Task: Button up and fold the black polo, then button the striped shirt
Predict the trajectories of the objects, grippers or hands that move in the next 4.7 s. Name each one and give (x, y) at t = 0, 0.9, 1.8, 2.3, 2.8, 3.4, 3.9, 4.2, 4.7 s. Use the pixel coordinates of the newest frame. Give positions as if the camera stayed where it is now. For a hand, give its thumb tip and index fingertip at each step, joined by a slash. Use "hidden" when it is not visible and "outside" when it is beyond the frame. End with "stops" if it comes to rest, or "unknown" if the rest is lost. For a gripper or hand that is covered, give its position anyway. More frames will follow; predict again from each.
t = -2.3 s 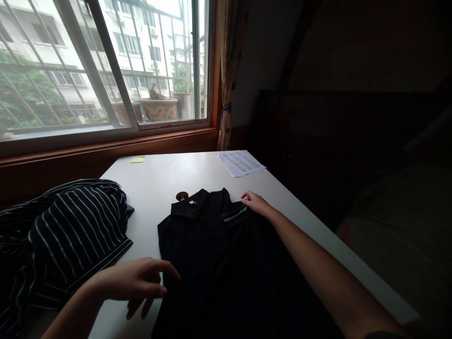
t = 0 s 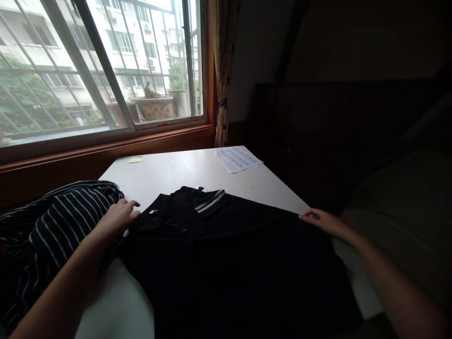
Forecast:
black polo shirt: (233, 268) (228, 255) (230, 254) (230, 257) (238, 264) (229, 261) (222, 253) (219, 249) (226, 253)
left hand: (142, 211)/(141, 206) (151, 194)/(147, 192) (116, 266)/(138, 252) unknown
right hand: (300, 217)/(303, 220) (296, 198)/(296, 198) unknown

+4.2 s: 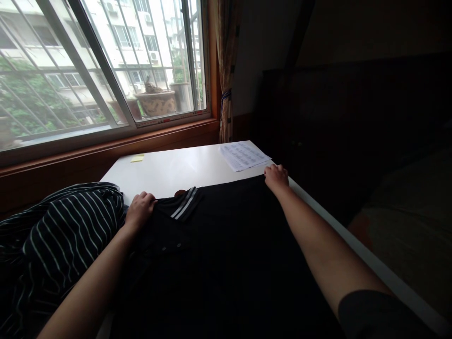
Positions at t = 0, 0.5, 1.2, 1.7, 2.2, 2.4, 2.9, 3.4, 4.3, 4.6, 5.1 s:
black polo shirt: (222, 254) (231, 260) stops
left hand: (156, 201)/(155, 201) (198, 226)/(201, 211) (195, 229)/(196, 211) unknown
right hand: (267, 173)/(264, 174) (215, 209)/(214, 195) (266, 183)/(270, 176) (221, 221)/(221, 204) (276, 209)/(275, 204) (275, 209)/(276, 200) (259, 242)/(255, 222) (320, 233)/(316, 216) (270, 256)/(262, 233) (327, 258)/(317, 236) (353, 269)/(344, 248)

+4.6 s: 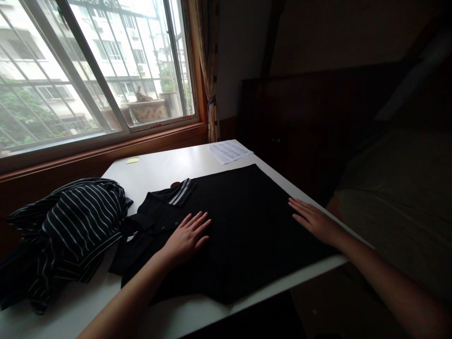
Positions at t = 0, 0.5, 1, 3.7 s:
black polo shirt: (225, 231) (225, 231) (225, 231) (212, 213)
left hand: (208, 239)/(213, 222) (160, 297)/(176, 268) (135, 298)/(157, 284) (157, 209)/(155, 213)
right hand: (294, 217)/(287, 204) (311, 222)/(306, 209) (325, 231)/(319, 220) unknown

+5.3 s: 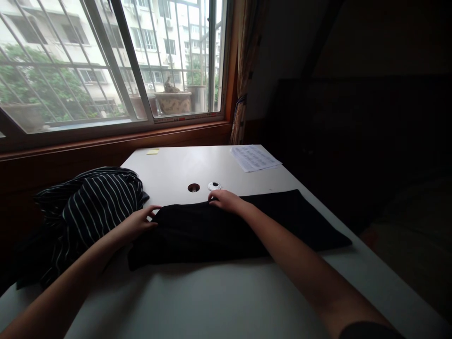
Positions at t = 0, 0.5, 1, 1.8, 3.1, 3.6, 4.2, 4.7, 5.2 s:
left hand: (159, 221)/(162, 208) (141, 261)/(125, 234) (127, 261)/(127, 243) (201, 221)/(198, 206) (186, 260)/(195, 254) (181, 268)/(189, 264) (198, 215)/(195, 212) (187, 212)/(184, 214) (193, 207)/(191, 208)
right hand: (212, 204)/(209, 201) (212, 205)/(207, 195) (216, 223)/(209, 210) (215, 224)/(208, 209) (338, 228)/(337, 232) (342, 237)/(342, 240) (295, 196)/(290, 191) (294, 197)/(296, 197) (292, 192)/(291, 189)

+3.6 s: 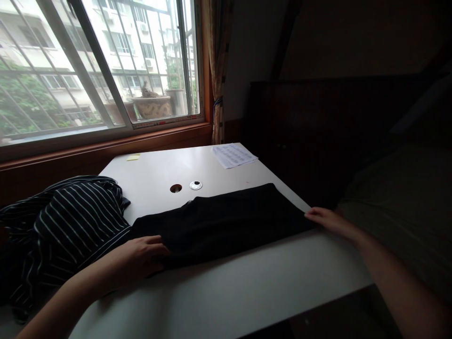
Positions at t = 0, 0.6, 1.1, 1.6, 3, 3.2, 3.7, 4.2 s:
left hand: (161, 261)/(169, 257) (178, 213)/(177, 211) (168, 211)/(166, 214) (174, 206)/(172, 207) (199, 222)/(199, 204) (184, 227)/(185, 210) (155, 229)/(156, 213) (211, 259)/(217, 235)
right hand: (305, 215)/(306, 218) (267, 186)/(263, 181) (267, 186)/(269, 187) (265, 182)/(264, 180) (229, 211)/(225, 197) (253, 201)/(251, 189) (266, 198)/(265, 188) (266, 198)/(265, 188)

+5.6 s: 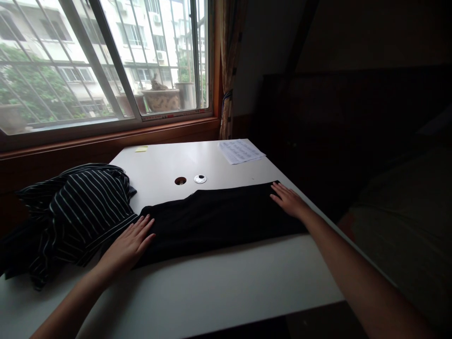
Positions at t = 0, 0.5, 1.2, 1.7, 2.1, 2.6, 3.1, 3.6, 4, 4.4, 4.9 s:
black polo shirt: (215, 220) (215, 220) (215, 220) (215, 220) (215, 220) (215, 220) (215, 220) (214, 221) (219, 223) (209, 228) (190, 238)
left hand: (151, 239)/(155, 221) (167, 232)/(168, 215) (196, 204)/(199, 190) (162, 197)/(164, 187) (151, 209)/(154, 203) (150, 209)/(151, 206) (148, 209)/(150, 206) (148, 208)/(150, 206) (146, 211)/(149, 207) stops
right hand: (272, 196)/(270, 186) (271, 195)/(270, 186) (272, 195)/(270, 186) (272, 195)/(271, 186) (272, 195)/(271, 186) (278, 194)/(275, 188) (286, 197)/(295, 200) (291, 204)/(298, 210) (308, 199)/(308, 205) unknown

